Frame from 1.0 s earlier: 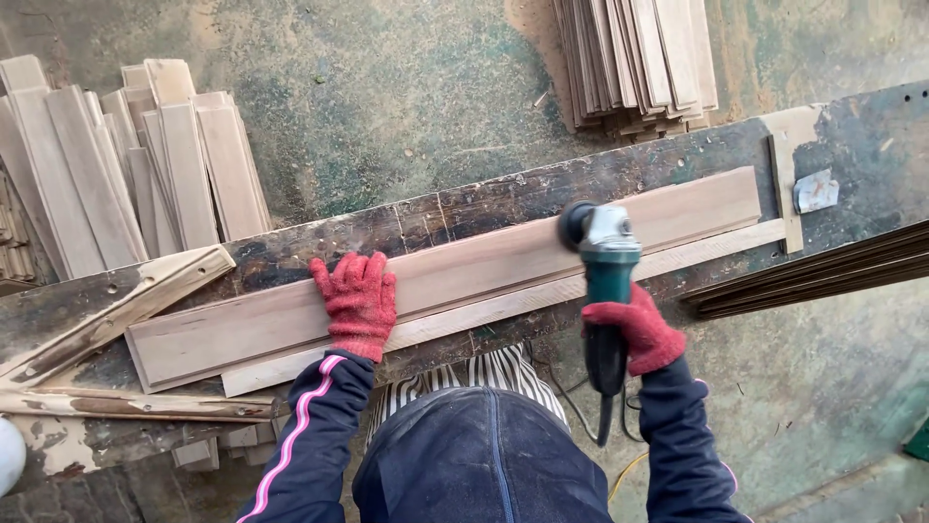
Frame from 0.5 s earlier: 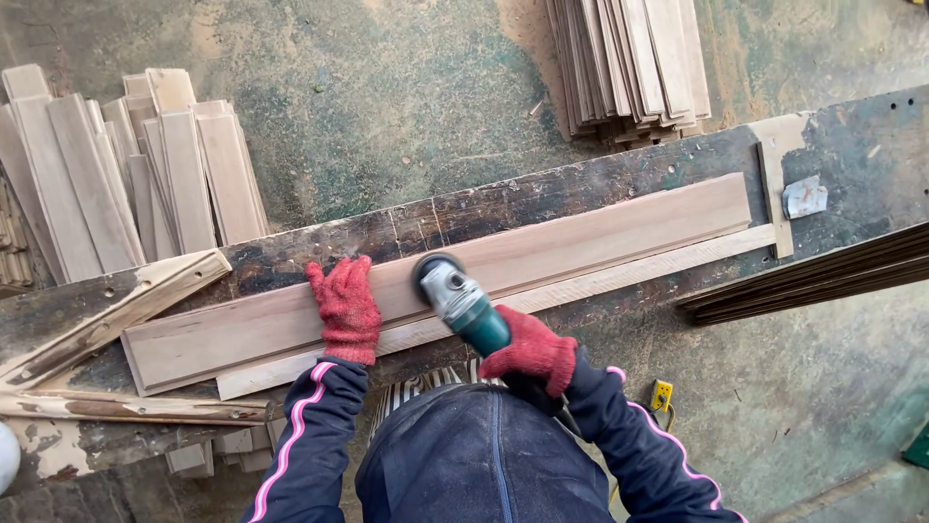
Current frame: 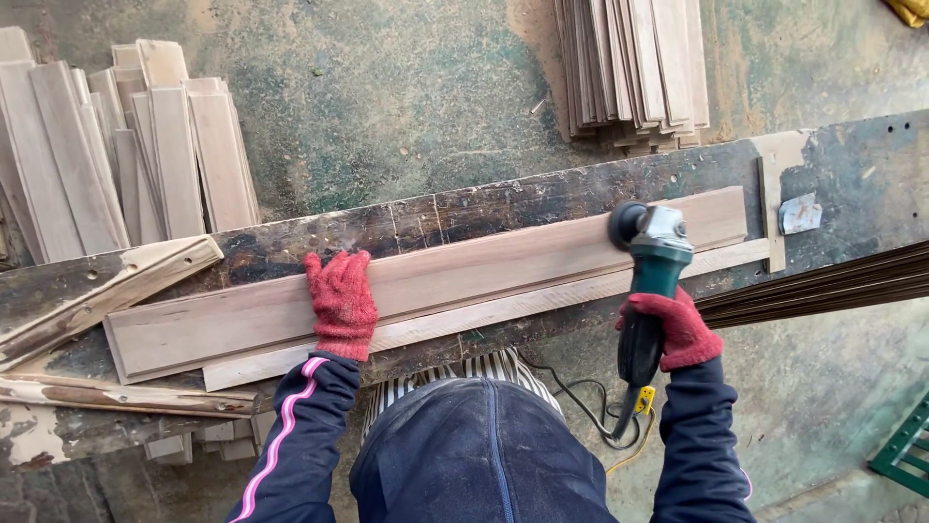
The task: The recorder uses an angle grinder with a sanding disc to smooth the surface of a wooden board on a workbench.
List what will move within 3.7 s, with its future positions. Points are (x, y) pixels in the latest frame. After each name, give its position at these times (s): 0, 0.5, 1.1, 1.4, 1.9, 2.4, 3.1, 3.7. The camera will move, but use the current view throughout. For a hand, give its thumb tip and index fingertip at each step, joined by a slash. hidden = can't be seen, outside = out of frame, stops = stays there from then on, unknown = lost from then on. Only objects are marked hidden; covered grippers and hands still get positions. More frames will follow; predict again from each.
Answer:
teal and silver angle grinder: (652, 288) (520, 303) (577, 289) (657, 277) (545, 314) (530, 324) (697, 370) (771, 386)
left hand: (366, 268)/(368, 250) (364, 267)/(366, 249) (365, 263)/(365, 253) (362, 261)/(363, 251) (362, 260)/(364, 248) (372, 253)/(370, 240) (675, 359)/(671, 340) (783, 386)/(774, 356)
right hand: (625, 304)/(638, 287) (491, 344)/(500, 304) (553, 322)/(562, 293) (633, 293)/(643, 279) (516, 351)/(528, 312) (501, 365)/(510, 320) (699, 411)/(693, 362) (764, 422)/(766, 364)

